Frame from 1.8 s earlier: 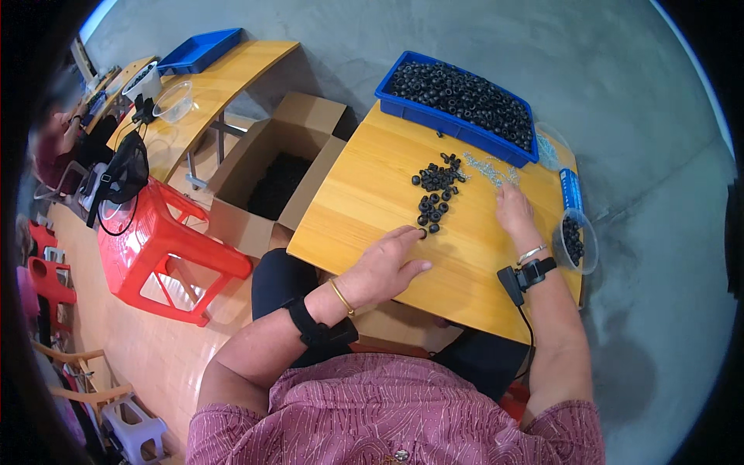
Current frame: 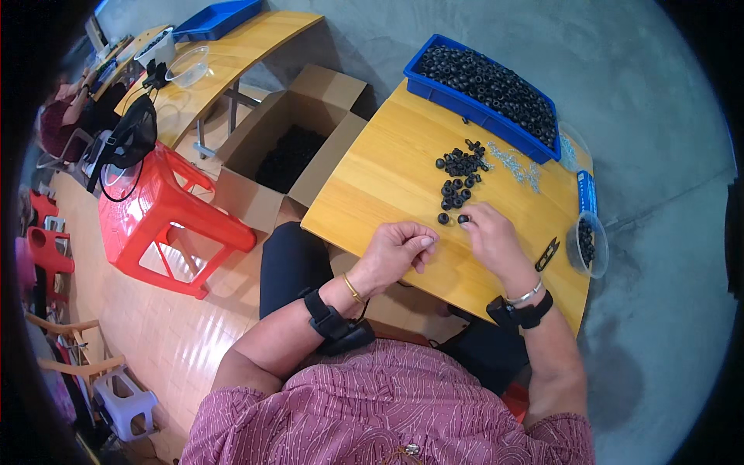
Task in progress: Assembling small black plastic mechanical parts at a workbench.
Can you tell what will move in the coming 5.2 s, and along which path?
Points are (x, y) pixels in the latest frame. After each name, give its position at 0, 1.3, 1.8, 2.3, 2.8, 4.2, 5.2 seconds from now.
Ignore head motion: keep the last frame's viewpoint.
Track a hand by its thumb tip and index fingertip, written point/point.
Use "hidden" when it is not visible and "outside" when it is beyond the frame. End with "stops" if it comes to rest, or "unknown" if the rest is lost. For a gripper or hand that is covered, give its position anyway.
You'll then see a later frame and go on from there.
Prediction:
black round plastic housing: (463, 219) hidden hidden (431, 251) (441, 248) (449, 256) (423, 243)
small metal spring: hidden hidden hidden (479, 250) (475, 263) (458, 257) hidden
left hand: (428, 237)/(435, 236) (439, 240)/(447, 249) (449, 250)/(450, 264) (433, 240)/(446, 237) (432, 241)/(448, 231) (444, 262)/(450, 248) (422, 248)/(429, 242)
right hand: (466, 227)/(467, 215) (448, 267)/(450, 260) (462, 260)/(462, 253) (484, 247)/(484, 242) (483, 262)/(484, 260) (464, 256)/(467, 253) (492, 210)/(492, 208)

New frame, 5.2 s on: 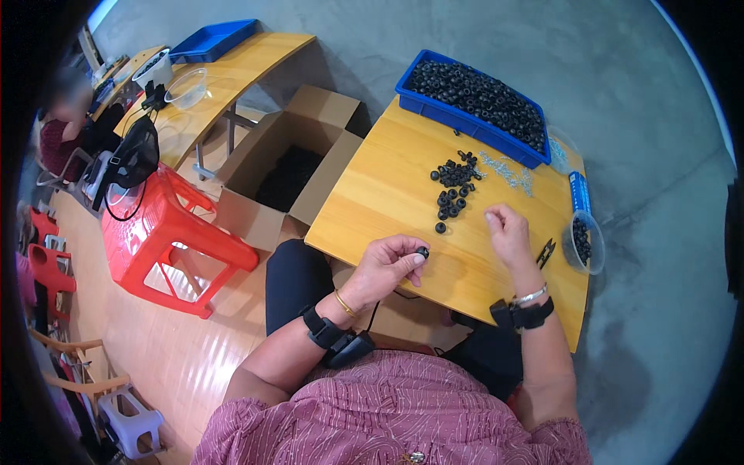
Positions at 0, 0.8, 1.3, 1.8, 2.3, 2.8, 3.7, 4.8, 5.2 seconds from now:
black round plastic housing: (422, 252) (424, 251) (437, 259) (442, 263) (439, 269) (442, 282) (442, 287) (436, 274) (439, 275)
small black plastic plunger: hidden (483, 202) (455, 262) (451, 264) (445, 273) (450, 288) (446, 291) hidden hidden
left hand: (422, 257)/(428, 251) (419, 255)/(430, 246) (431, 262)/(441, 255) (437, 266)/(446, 259) (436, 271)/(442, 268) (435, 278)/(447, 279) (438, 282)/(439, 289) (430, 278)/(432, 272) (431, 281)/(433, 275)
right hand: (487, 217)/(487, 216) (484, 206)/(483, 199) (459, 264)/(461, 259) (456, 268)/(460, 263) (448, 275)/(454, 272) (446, 290)/(442, 271) (438, 297)/(439, 276) (441, 282)/(446, 280) (450, 268)/(447, 265)

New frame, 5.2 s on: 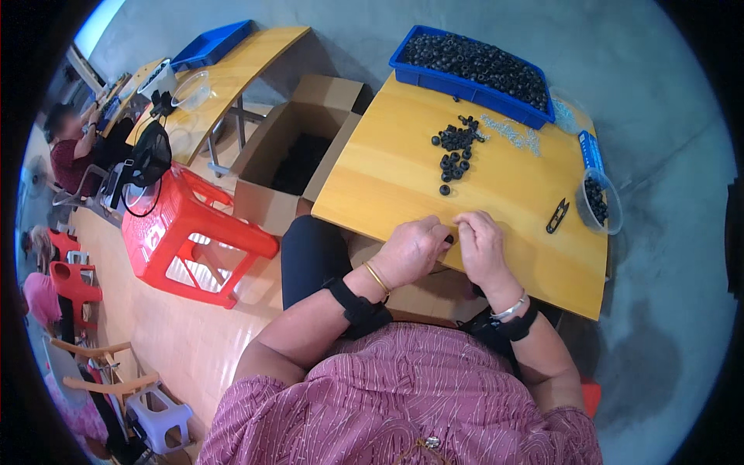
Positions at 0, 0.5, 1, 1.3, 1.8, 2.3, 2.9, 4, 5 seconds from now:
black round plastic housing: (449, 238) (448, 231) (447, 224) (440, 217) (550, 199) hidden hidden hidden hidden
left hand: (441, 246)/(442, 239) (440, 248)/(441, 246) (445, 225)/(445, 225) (432, 216)/(435, 220) (439, 227)/(448, 233) (437, 213)/(438, 202) (410, 174)/(414, 165) (422, 184)/(425, 177) (438, 198)/(440, 192)
right hand: (459, 230)/(456, 228) (451, 230)/(455, 233) (464, 226)/(460, 224) (461, 230)/(462, 222) (548, 208)/(548, 197) (475, 188)/(476, 176) (496, 150)/(498, 149) (500, 153)/(502, 151) (493, 154)/(495, 149)

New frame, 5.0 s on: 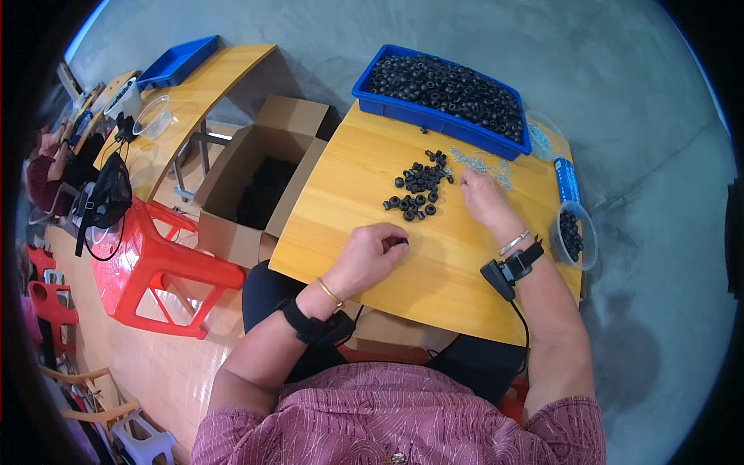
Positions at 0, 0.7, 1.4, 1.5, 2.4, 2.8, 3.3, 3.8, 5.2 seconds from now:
black round plastic housing: (399, 242) (389, 244) (395, 249) (394, 248) (420, 260) (422, 263) (426, 273) (425, 276) (404, 257)
small metal spring: hidden (490, 210) (474, 203) (472, 208) (444, 265) (440, 273) (423, 285) hidden hidden
left hand: (400, 245)/(403, 237) (383, 238)/(397, 240) (386, 247)/(402, 245) (383, 247)/(400, 245) (406, 278)/(417, 257) (412, 282)/(419, 263) (415, 289)/(418, 277) (408, 284)/(420, 279) (387, 264)/(399, 258)
right hand: (461, 188)/(463, 182) (496, 216)/(494, 209) (478, 206)/(482, 202) (466, 209)/(470, 206) (450, 265)/(450, 259) (449, 273)/(451, 268) (430, 283)/(431, 281) (426, 291)/(428, 288) (433, 221)/(434, 215)

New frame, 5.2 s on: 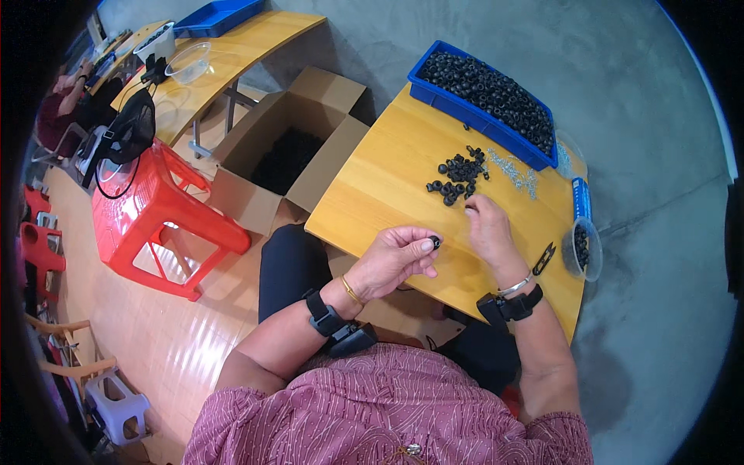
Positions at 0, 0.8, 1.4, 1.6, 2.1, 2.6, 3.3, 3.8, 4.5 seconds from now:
black round plastic housing: (435, 242) (454, 260) (452, 265) (451, 266) (449, 261) (449, 261) (444, 260) (440, 258) (434, 259)
small black plastic plunger: (470, 207) (464, 263) (458, 269) (457, 270) (457, 267) (456, 265) (450, 266) (444, 265) hidden
left hand: (427, 242)/(438, 239) (448, 263)/(457, 255) (447, 267)/(453, 263) (447, 267)/(452, 265) (446, 260)/(449, 262) (445, 257)/(451, 262) (436, 254)/(442, 260) (438, 259)/(442, 259) (432, 261)/(436, 261)
right hand: (466, 212)/(468, 207) (467, 265)/(473, 262) (460, 269)/(465, 270) (459, 269)/(463, 270) (455, 265)/(458, 266) (462, 265)/(459, 262) (454, 268)/(455, 267) (449, 268)/(450, 265) (441, 269)/(446, 263)

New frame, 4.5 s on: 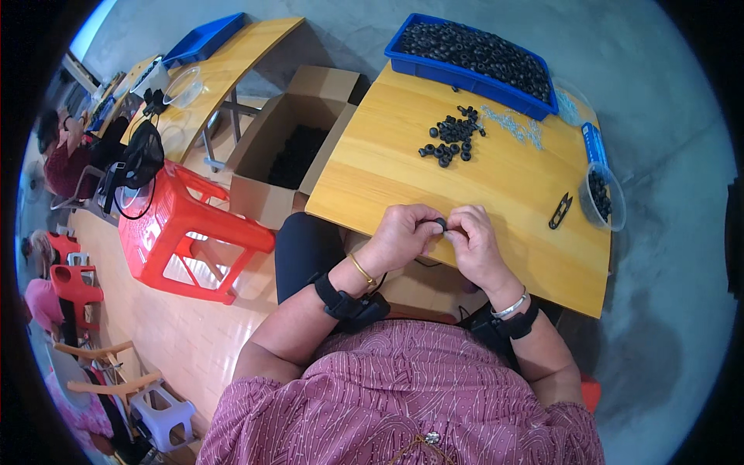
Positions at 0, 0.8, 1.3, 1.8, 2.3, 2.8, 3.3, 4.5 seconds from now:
black round plastic housing: (439, 224) (444, 229) (441, 222) (438, 215) (434, 208) (449, 227) hidden hidden
small black plastic plunger: hidden hidden hidden hidden (442, 210) (455, 229) hidden hidden
black round plastic housing: (444, 163) (444, 163) (444, 163) (444, 163) (444, 163) (444, 163) (444, 163) (451, 182)
left hand: (438, 226)/(442, 226) (439, 234)/(442, 226) (434, 236)/(436, 233) (434, 234)/(435, 233) (428, 212)/(433, 208) (447, 228)/(451, 230) (440, 212)/(451, 215) (429, 205)/(444, 199)
right hand: (448, 233)/(452, 226) (460, 224)/(457, 218) (446, 219)/(448, 222) (447, 219)/(451, 222) (454, 218)/(453, 211) (456, 234)/(457, 225) (610, 187)/(617, 179) (455, 191)/(454, 184)

